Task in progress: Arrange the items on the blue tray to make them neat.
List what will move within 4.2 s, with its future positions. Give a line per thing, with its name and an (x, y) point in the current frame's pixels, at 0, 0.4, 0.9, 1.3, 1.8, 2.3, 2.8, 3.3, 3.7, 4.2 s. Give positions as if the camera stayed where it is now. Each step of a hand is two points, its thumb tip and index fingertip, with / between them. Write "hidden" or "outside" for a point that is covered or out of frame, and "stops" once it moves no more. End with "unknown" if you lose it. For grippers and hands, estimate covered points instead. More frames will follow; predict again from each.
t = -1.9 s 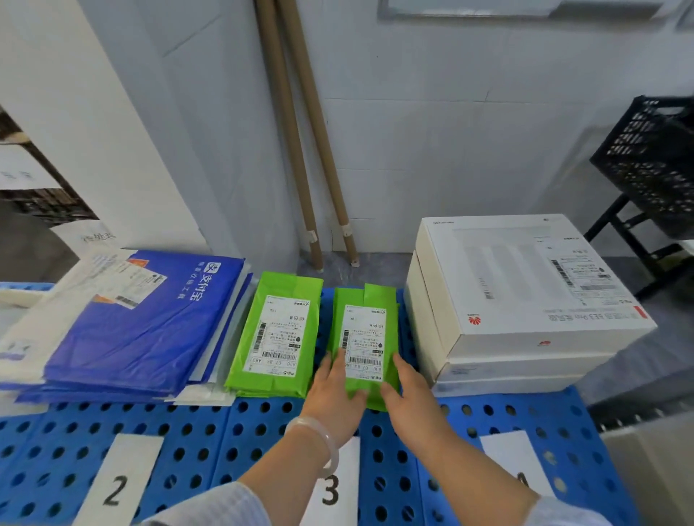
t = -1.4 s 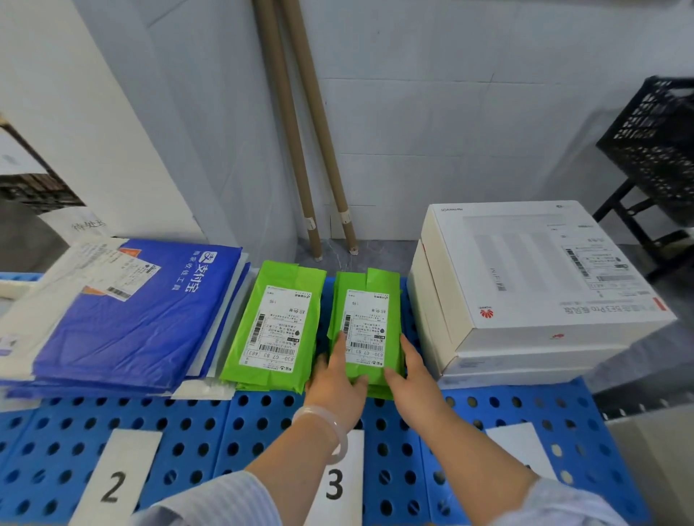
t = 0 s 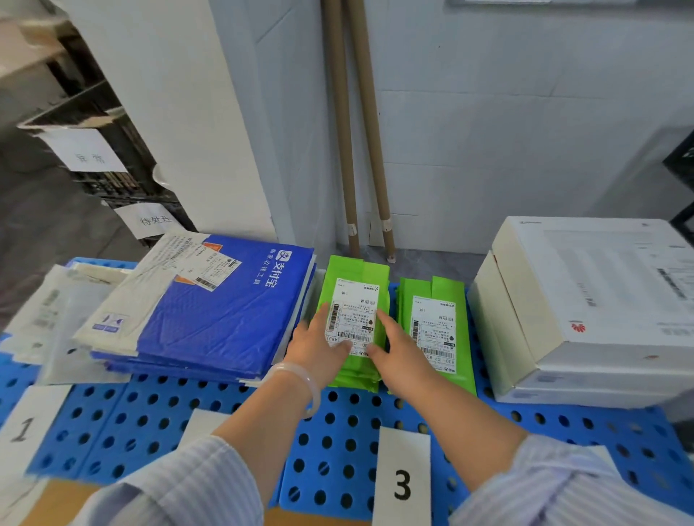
left hand: (349, 342)/(333, 303) (341, 352)/(339, 310) (346, 347)/(337, 301) (341, 351)/(322, 296) (348, 352)/(323, 298) (304, 355)/(277, 305) (163, 351)/(157, 310) (126, 343)/(109, 303) (125, 347)/(117, 310) (126, 360)/(119, 311)
right hand: (364, 344)/(375, 304) (348, 374)/(373, 311) (353, 376)/(372, 306) (345, 381)/(374, 308) (344, 384)/(374, 309) (329, 373)/(342, 307) (218, 381)/(235, 331) (236, 363)/(255, 326) (237, 361)/(260, 322) (236, 366)/(274, 320)

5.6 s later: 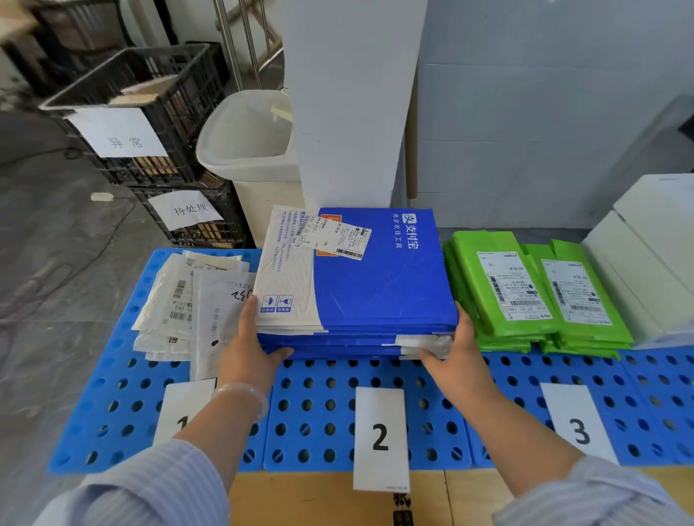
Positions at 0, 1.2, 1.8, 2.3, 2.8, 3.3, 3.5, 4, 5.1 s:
bunch of small white labeled packets: (211, 312) (211, 312) (211, 312) (211, 312) (211, 312) (211, 312) (211, 312) (202, 301) (199, 305)
left hand: (287, 346)/(250, 297) (272, 314)/(261, 299) (276, 317)/(273, 312) (274, 308)/(273, 304) (269, 311)/(254, 281) (210, 342)/(179, 311) (190, 330)/(165, 300) (180, 318)/(169, 281) (175, 306)/(173, 300)
right hand: (416, 347)/(450, 302) (447, 314)/(446, 306) (449, 317)/(447, 307) (450, 317)/(456, 305) (401, 309)/(427, 267) (268, 349)/(266, 297) (213, 344)/(209, 296) (185, 336)/(207, 297) (211, 306)/(243, 273)

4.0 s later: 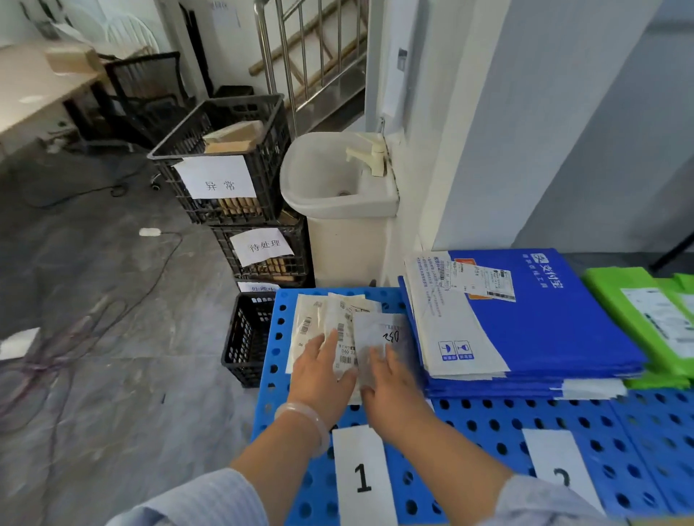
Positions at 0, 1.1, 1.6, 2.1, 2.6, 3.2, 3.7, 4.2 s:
bunch of small white labeled packets: (371, 345) (355, 350) (351, 352) (351, 356) (351, 353) (354, 357) (321, 351) (339, 361)
left hand: (352, 362)/(330, 325) (334, 349)/(321, 342) (335, 358)/(328, 350) (333, 353)/(319, 343) (313, 341)/(307, 343) (308, 347)/(304, 350) (257, 340)/(252, 341) (319, 359)/(302, 356)
right hand: (363, 381)/(372, 340) (370, 348)/(389, 314) (358, 353)/(368, 328) (361, 350)/(374, 339) (373, 342)/(379, 338) (385, 345)/(389, 344) (381, 361)/(384, 348) (366, 342)/(372, 342)

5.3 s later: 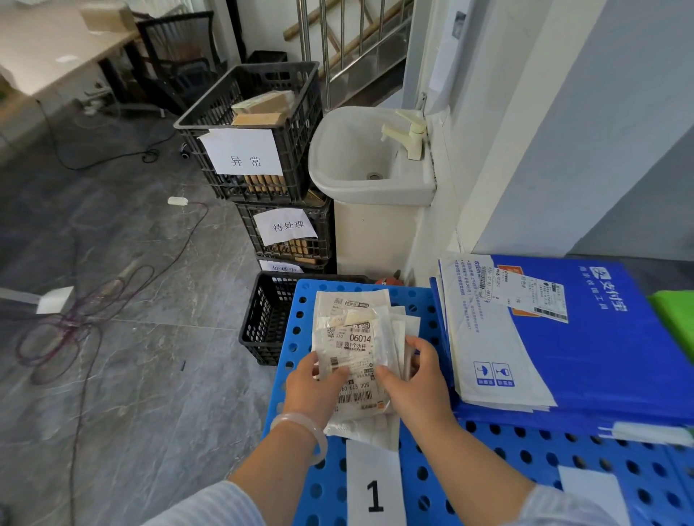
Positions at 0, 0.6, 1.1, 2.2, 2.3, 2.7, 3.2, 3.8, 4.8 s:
bunch of small white labeled packets: (359, 367) (375, 364) (447, 320) (418, 319) (416, 321) (386, 338) (381, 348) (388, 347) (388, 347)
stack of white padded envelopes: (334, 307) (334, 307) (334, 307) (354, 341) (350, 342) (320, 346) stops
left hand: (345, 368)/(335, 359) (365, 357)/(329, 332) (361, 332)/(357, 313) (356, 357)/(314, 310) (355, 359)/(312, 309) (322, 356)/(290, 300) (306, 352)/(278, 307) (341, 363)/(322, 317) (334, 365)/(327, 320)
right hand: (376, 368)/(400, 338) (387, 358)/(410, 331) (460, 303)/(486, 280) (426, 304)/(453, 275) (426, 305)/(452, 275) (394, 325)/(415, 296) (395, 337)/(423, 295) (369, 375)/(372, 325) (350, 387)/(359, 335)

